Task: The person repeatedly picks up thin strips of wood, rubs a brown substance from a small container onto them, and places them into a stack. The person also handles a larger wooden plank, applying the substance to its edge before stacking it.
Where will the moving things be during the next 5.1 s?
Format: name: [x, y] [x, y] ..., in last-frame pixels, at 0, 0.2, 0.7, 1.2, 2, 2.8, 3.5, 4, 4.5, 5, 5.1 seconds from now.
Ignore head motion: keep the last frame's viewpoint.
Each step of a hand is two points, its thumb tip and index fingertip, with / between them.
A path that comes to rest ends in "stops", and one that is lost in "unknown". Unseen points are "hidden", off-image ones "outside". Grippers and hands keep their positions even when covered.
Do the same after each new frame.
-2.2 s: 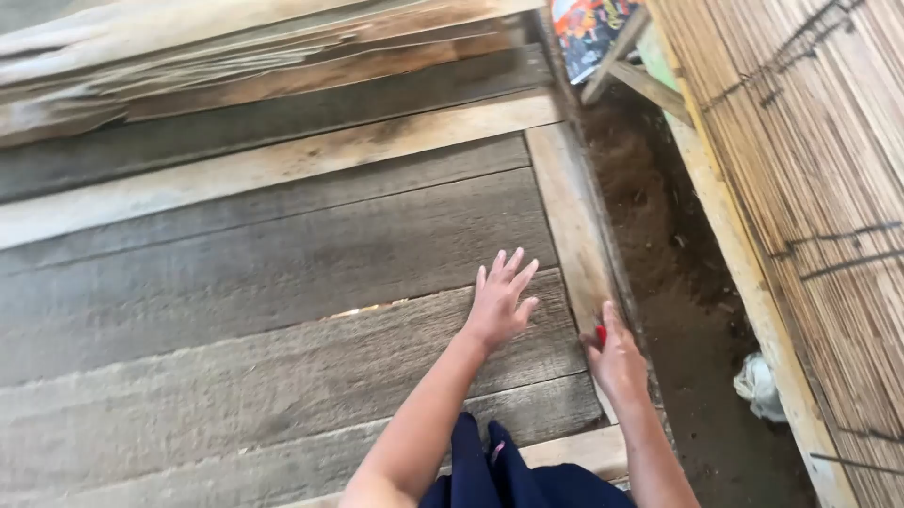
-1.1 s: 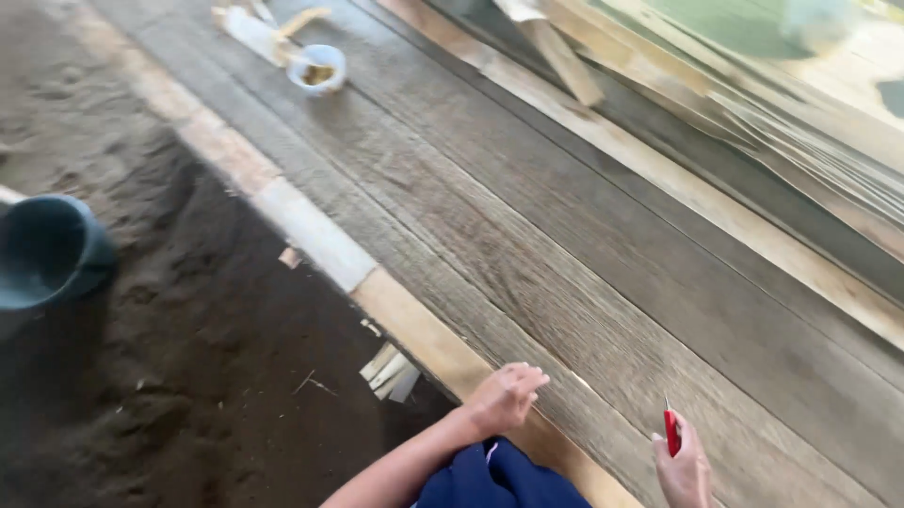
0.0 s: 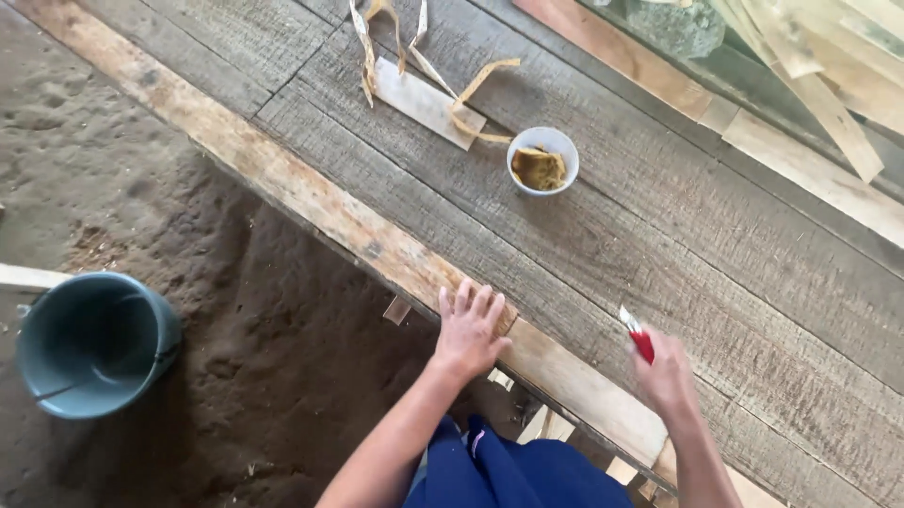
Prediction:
red utility knife: [638, 339] [654, 267] [662, 270] stops
small plastic cup with yellow-brown sponge: [542, 161] [542, 161] [542, 155] [469, 191] stops
short rectangular veneer piece: [427, 103] [427, 103] [427, 103] [428, 104] [411, 112] [428, 104] [723, 9] [740, 4] stops
strip of perforated paper tape: [463, 99] [463, 99] [463, 99] [463, 99] [463, 99] hidden hidden [511, 145] [504, 142] [495, 187] [495, 194]
left hand: [511, 341]/[501, 296] [506, 342]/[500, 296] [486, 308]/[488, 292] [405, 134]/[422, 103] [390, 76]/[436, 89] [428, 74]/[465, 70] unknown
right hand: [628, 349]/[634, 336] [642, 282]/[664, 255] [565, 171]/[567, 167] [519, 185]/[528, 177] [475, 123]/[509, 93] [488, 108]/[484, 111] [721, 33]/[718, 35] [687, 14]/[688, 10] [518, 129]/[515, 137] [508, 168]/[503, 176] [509, 179]/[504, 185]

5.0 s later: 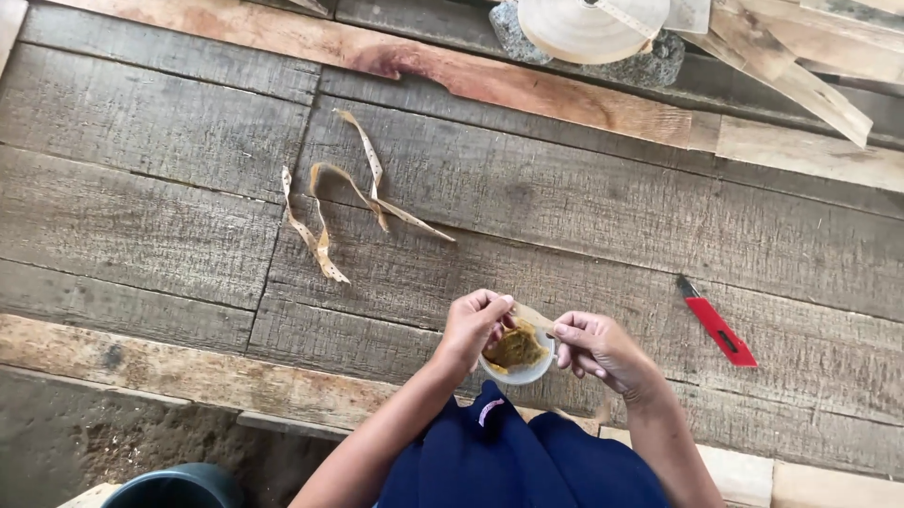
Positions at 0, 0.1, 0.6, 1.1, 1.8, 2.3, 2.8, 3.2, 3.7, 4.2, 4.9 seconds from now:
strip of perforated paper tape: [534, 319] [539, 329] [559, 351] [560, 383] [509, 327] [500, 355] [445, 395] [514, 427] [493, 322] [549, 359] [679, 409]
left hand: [510, 297]/[509, 309] [503, 302]/[503, 314] [499, 319]/[503, 329] [561, 390]/[561, 384] [492, 358]/[487, 376] [486, 378]/[486, 393] [473, 431]/[447, 452] [484, 421]/[479, 434] [512, 399]/[528, 346] [523, 384]/[516, 337] [559, 403]/[552, 376]
right hand: [556, 328]/[553, 334] [562, 338]/[558, 343] [601, 371]/[596, 352] [574, 344]/[567, 341] [562, 352]/[546, 326] [531, 382]/[503, 345] [550, 379]/[513, 345] [532, 410]/[528, 409] [534, 345]/[534, 353] [568, 356]/[563, 360] [684, 403]/[670, 405]

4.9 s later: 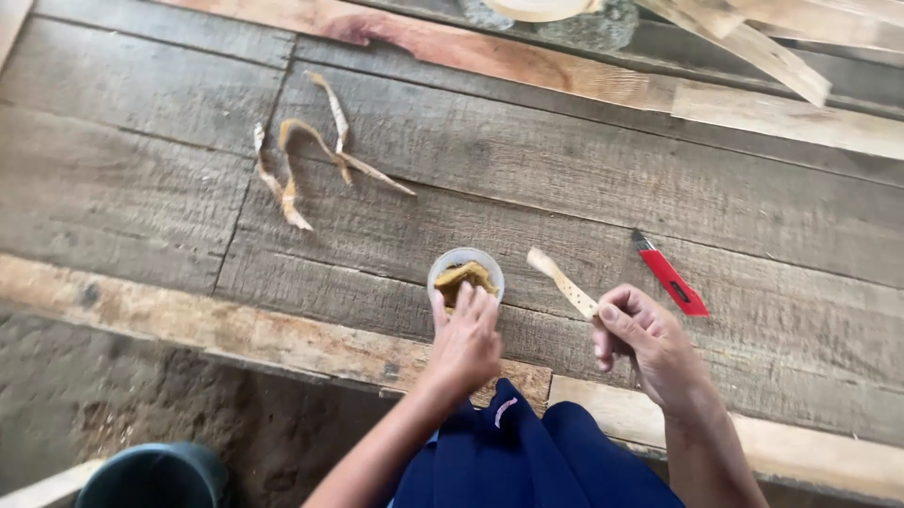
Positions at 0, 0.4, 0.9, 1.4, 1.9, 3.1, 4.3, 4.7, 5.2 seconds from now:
strip of perforated paper tape: [576, 295] [554, 337] [627, 389] [648, 438] [551, 396] [562, 406] [553, 403] [558, 404] [585, 417]
left hand: [503, 338]/[499, 315] [545, 320]/[547, 324] [632, 429]/[638, 417] [522, 402]/[531, 372] [522, 413]/[533, 371] [552, 415]/[554, 401] [531, 417]/[533, 397] [542, 420]/[544, 398] [600, 437]/[573, 375]
right hand: [600, 311]/[591, 316] [597, 398]/[591, 403] [615, 401]/[607, 386] [664, 447]/[655, 451] [566, 404]/[570, 410] [568, 398]/[576, 408] [567, 400]/[586, 382] [576, 404]/[582, 383] [604, 401]/[585, 378]

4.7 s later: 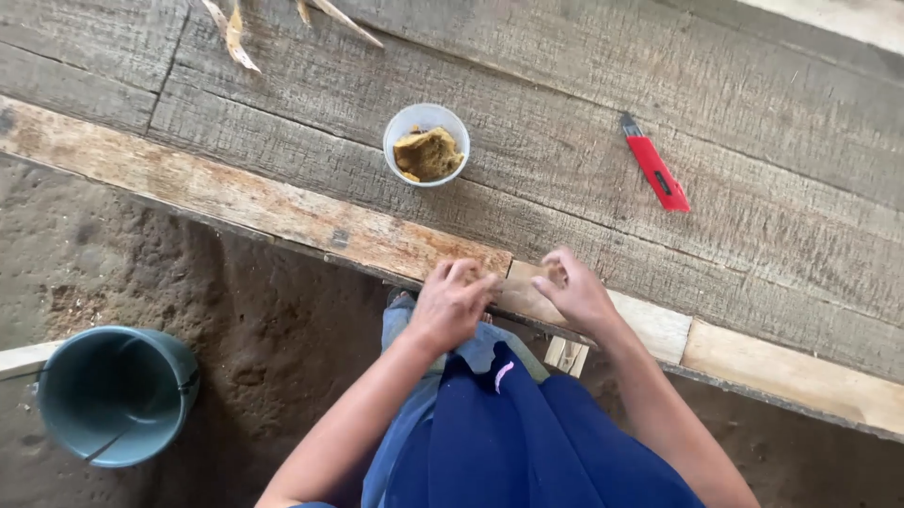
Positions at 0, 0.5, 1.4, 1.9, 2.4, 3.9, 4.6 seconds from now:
strip of perforated paper tape: [514, 286] [537, 293] [521, 303] [518, 307] [563, 296] [721, 349] [711, 360]
left hand: [495, 301]/[500, 278] [550, 313]/[533, 255] [514, 320]/[516, 284] [513, 316]/[519, 288] [518, 322]/[521, 304] [711, 356]/[724, 302] [679, 361]/[703, 338]
right hand: [533, 286]/[543, 270] [558, 270]/[544, 254] [520, 304]/[518, 314] [519, 305]/[524, 312] [557, 296]/[558, 309] [710, 366]/[708, 335] [706, 359]/[700, 363]

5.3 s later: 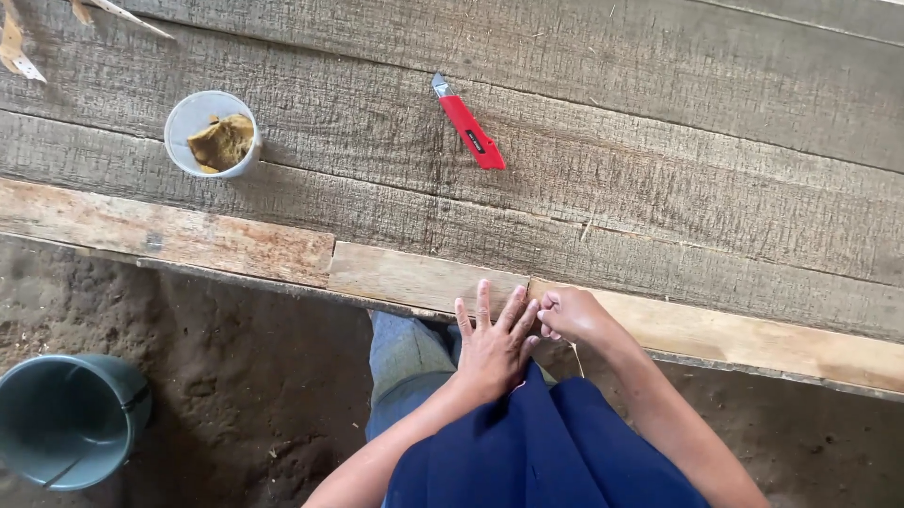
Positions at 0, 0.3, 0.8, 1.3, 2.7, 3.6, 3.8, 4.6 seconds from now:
strip of perforated paper tape: [557, 333] [567, 338] [588, 347] [570, 301] [528, 308] [534, 298] [534, 301] [674, 365]
left hand: [537, 341]/[536, 304] [533, 340]/[534, 306] [547, 351]/[546, 327] [566, 324]/[549, 264] [505, 338]/[512, 336] [530, 331]/[530, 301] [536, 335]/[533, 300] [597, 293]/[613, 249]
right hand: [541, 317]/[540, 322] [540, 312]/[545, 315] [564, 309]/[556, 293] [588, 321]/[566, 307] [536, 306]/[546, 302] [540, 300]/[548, 299] [540, 299]/[547, 300] [665, 375]/[664, 361]

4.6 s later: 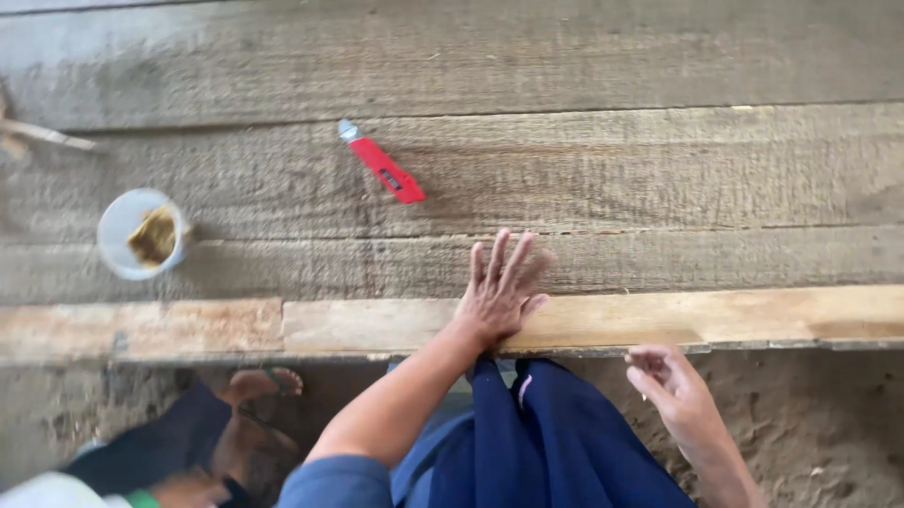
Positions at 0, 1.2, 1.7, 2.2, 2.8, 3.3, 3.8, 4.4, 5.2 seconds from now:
strip of perforated paper tape: [638, 361] [265, 287] [76, 291] [18, 285] [275, 88] outside outside outside outside
left hand: [549, 301]/[549, 256] [295, 310]/[302, 280] [48, 305]/[67, 289] [26, 304]/[50, 251] [227, 170]/[245, 154] [280, 24]/outside outside outside outside
right hand: [631, 373]/[629, 358] [248, 290]/[240, 271] [99, 294]/[111, 288] outside [273, 120]/[276, 102] outside outside outside outside

